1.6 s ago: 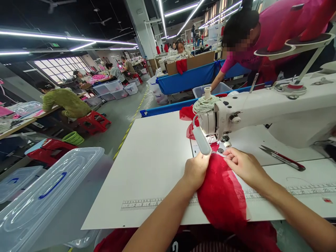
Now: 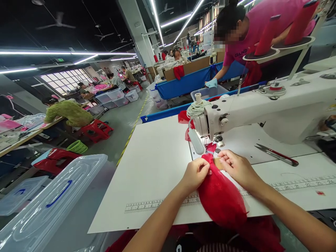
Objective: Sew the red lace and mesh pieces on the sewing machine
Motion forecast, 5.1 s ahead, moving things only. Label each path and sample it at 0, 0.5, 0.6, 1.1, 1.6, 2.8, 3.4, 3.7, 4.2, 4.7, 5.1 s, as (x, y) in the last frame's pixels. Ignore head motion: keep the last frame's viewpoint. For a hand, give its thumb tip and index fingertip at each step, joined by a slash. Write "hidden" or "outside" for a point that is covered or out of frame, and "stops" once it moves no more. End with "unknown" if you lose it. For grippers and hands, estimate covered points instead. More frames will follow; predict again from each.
red lace and mesh piece: (221, 192) (222, 190) (222, 191) (218, 189) (218, 189) (223, 193) (227, 189) (225, 186) stops
left hand: (210, 167)/(210, 174) (209, 167)/(209, 171) (209, 168)/(207, 170) (206, 166)/(204, 166) (209, 162)/(205, 167) (198, 162)/(204, 162) (211, 165)/(208, 170) (201, 160)/(206, 161) (197, 161)/(207, 159) (198, 161)/(207, 157) (199, 160)/(206, 161)
right hand: (219, 159)/(217, 160) (220, 159)/(216, 160) (220, 160)/(216, 162) (218, 164)/(213, 165) (217, 161)/(213, 162) (217, 166)/(205, 165) (220, 164)/(206, 160) (222, 163)/(208, 160) (221, 163)/(208, 160) (221, 161)/(208, 156) (221, 159)/(208, 156)

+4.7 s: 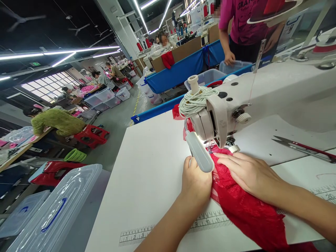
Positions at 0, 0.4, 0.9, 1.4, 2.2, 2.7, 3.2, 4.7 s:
red lace and mesh piece: (244, 203) (243, 202) (242, 197) (242, 197) (242, 193) (243, 192) (244, 192) (239, 188)
left hand: (203, 167)/(214, 162) (204, 167)/(213, 166) (204, 167)/(212, 160) (202, 165)/(209, 161) (225, 180)/(216, 172) (240, 200)/(220, 165) (237, 194)/(219, 164) (218, 180)/(212, 181)
right hand: (233, 166)/(215, 161) (233, 164)/(215, 160) (232, 162)/(213, 157) (232, 161)/(214, 158) (236, 169)/(222, 168) (240, 166)/(227, 168) (239, 164)/(230, 170) (238, 168)/(224, 173)

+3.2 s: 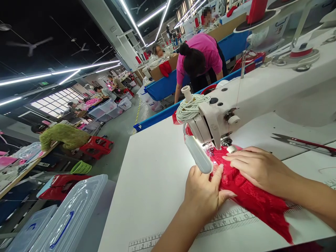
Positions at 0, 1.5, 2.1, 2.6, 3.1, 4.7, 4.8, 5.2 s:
red lace and mesh piece: (248, 192) (242, 189) (240, 190) (239, 184) (235, 168) (242, 177) (238, 176) (240, 189)
left hand: (240, 195)/(221, 165) (221, 181)/(216, 183) (210, 176)/(218, 182) (212, 168)/(218, 171) (210, 163)/(215, 167) (213, 178)/(217, 180) (214, 178)/(218, 178) (214, 177)/(222, 177)
right hand: (240, 164)/(232, 171) (240, 168)/(226, 174) (234, 178)/(227, 183) (227, 166)/(232, 177) (228, 164)/(222, 164) unknown

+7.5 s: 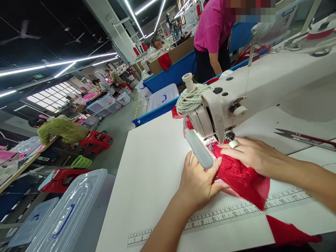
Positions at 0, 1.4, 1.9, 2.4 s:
red lace and mesh piece: (239, 175) (236, 172) (234, 170) (234, 168)
left hand: (234, 187)/(220, 159) (236, 186)/(218, 158) (234, 180)/(217, 156) (228, 179)/(216, 157)

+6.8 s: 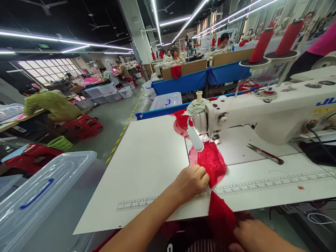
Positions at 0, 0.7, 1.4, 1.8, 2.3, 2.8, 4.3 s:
red lace and mesh piece: (210, 162) (209, 158) (210, 150) (211, 149) (216, 144) (210, 152) (209, 160)
red lace and mesh piece: (223, 220) (236, 200) stops
left hand: (199, 172)/(200, 184) (203, 164)/(199, 171) (199, 148)/(197, 155) (207, 156)/(202, 155) (206, 149)/(200, 153) (206, 152)/(198, 156) (199, 157)/(201, 162)
right hand: (233, 244)/(234, 247) (224, 163)/(210, 159) (219, 153)/(216, 153) unknown

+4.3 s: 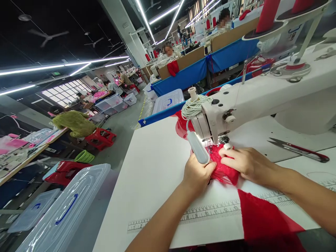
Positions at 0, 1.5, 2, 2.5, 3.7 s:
left hand: (209, 164)/(213, 168) (227, 187)/(217, 164) (226, 183)/(216, 163) (224, 178)/(216, 162) (233, 187)/(216, 161)

